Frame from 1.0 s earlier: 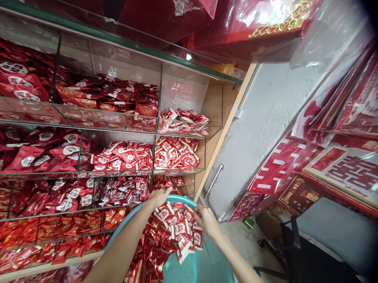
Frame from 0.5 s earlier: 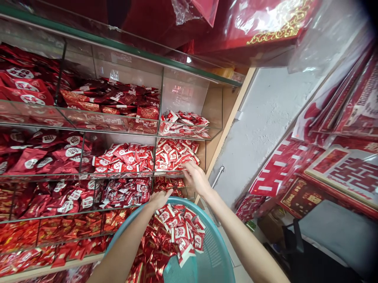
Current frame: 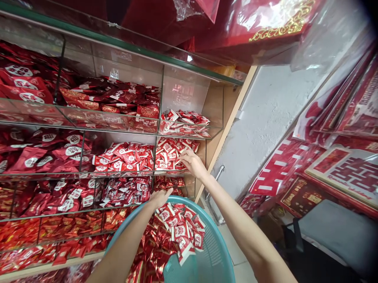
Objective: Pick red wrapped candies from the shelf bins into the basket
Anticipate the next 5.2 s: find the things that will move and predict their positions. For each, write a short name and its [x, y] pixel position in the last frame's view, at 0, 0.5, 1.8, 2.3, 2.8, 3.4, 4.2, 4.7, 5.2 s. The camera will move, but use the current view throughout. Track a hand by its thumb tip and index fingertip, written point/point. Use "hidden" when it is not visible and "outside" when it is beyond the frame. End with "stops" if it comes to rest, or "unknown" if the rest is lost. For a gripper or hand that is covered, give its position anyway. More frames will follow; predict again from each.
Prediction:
red and white wrapped candy: [184, 153] [195, 188] [193, 209] hidden hidden hidden hidden hidden hidden
red and white wrapped candy: hidden hidden hidden hidden [172, 152] [182, 195] [182, 219] hidden hidden
right hand: [182, 160]/[177, 160] [204, 188]/[200, 189] [194, 207]/[192, 211] [180, 165]/[177, 162] [174, 165]/[172, 158] [183, 204]/[185, 191] [180, 236]/[182, 223] [181, 231]/[183, 220] [184, 232]/[185, 222]

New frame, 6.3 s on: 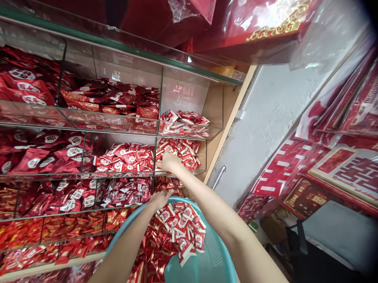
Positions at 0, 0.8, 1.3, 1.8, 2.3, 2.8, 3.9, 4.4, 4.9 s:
red and white wrapped candy: [160, 160] [191, 193] [201, 220] [198, 220] hidden hidden hidden hidden hidden
right hand: [155, 164]/[163, 155] [195, 196]/[198, 189] [206, 226]/[203, 220] [199, 223]/[198, 222] [200, 202]/[200, 203] [167, 157]/[170, 151] [163, 160]/[169, 146] stops

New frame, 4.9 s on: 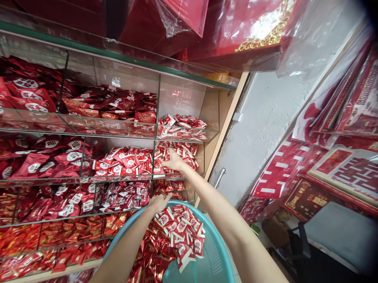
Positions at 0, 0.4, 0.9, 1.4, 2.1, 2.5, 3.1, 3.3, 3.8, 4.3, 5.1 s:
teal plastic basket: [170, 256] [171, 259] [170, 260] stops
small bunch of red and white candies: [166, 156] [171, 162] [182, 189] [180, 212] [180, 210] hidden hidden hidden hidden hidden hidden
right hand: [162, 165]/[165, 149] [166, 158]/[166, 151] [181, 191]/[176, 182] [183, 220]/[177, 209] [179, 211]/[177, 205] [192, 223]/[187, 214] [185, 230]/[180, 224] [191, 226]/[186, 217] [186, 228]/[188, 218] [188, 227]/[186, 219] unknown

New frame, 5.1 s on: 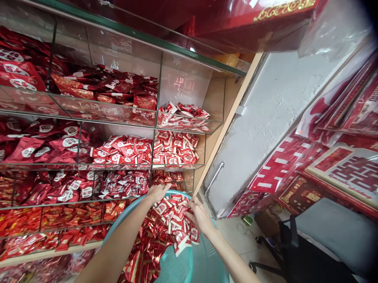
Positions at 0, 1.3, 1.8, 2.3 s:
small bunch of red and white candies: hidden [178, 140] [172, 192] [162, 199]

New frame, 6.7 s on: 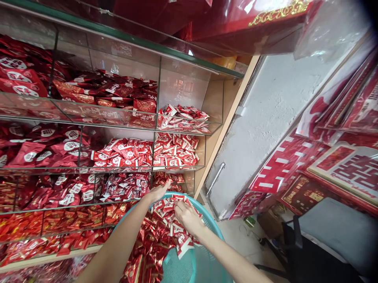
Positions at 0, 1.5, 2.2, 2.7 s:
right hand: [176, 212]/[174, 212] [176, 182]/[175, 178] [171, 165]/[171, 159] [171, 160]/[173, 160]

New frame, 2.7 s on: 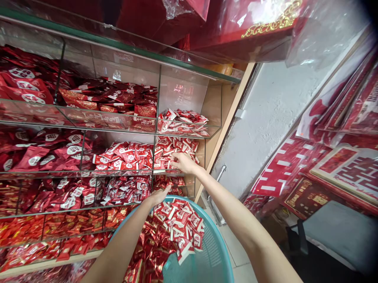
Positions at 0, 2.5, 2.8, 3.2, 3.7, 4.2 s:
teal plastic basket: [171, 253] [170, 257] [170, 258] [170, 258] [171, 257] [176, 265]
red and white wrapped candy: hidden [198, 223] [199, 226] [202, 231] [202, 231] [206, 235]
left hand: [171, 186]/[165, 192] [172, 188]/[167, 195] [172, 188]/[167, 195] [172, 188]/[168, 196] [172, 189]/[168, 196] [174, 193]/[167, 207]
right hand: [171, 163]/[173, 163] [198, 234]/[198, 238] unknown

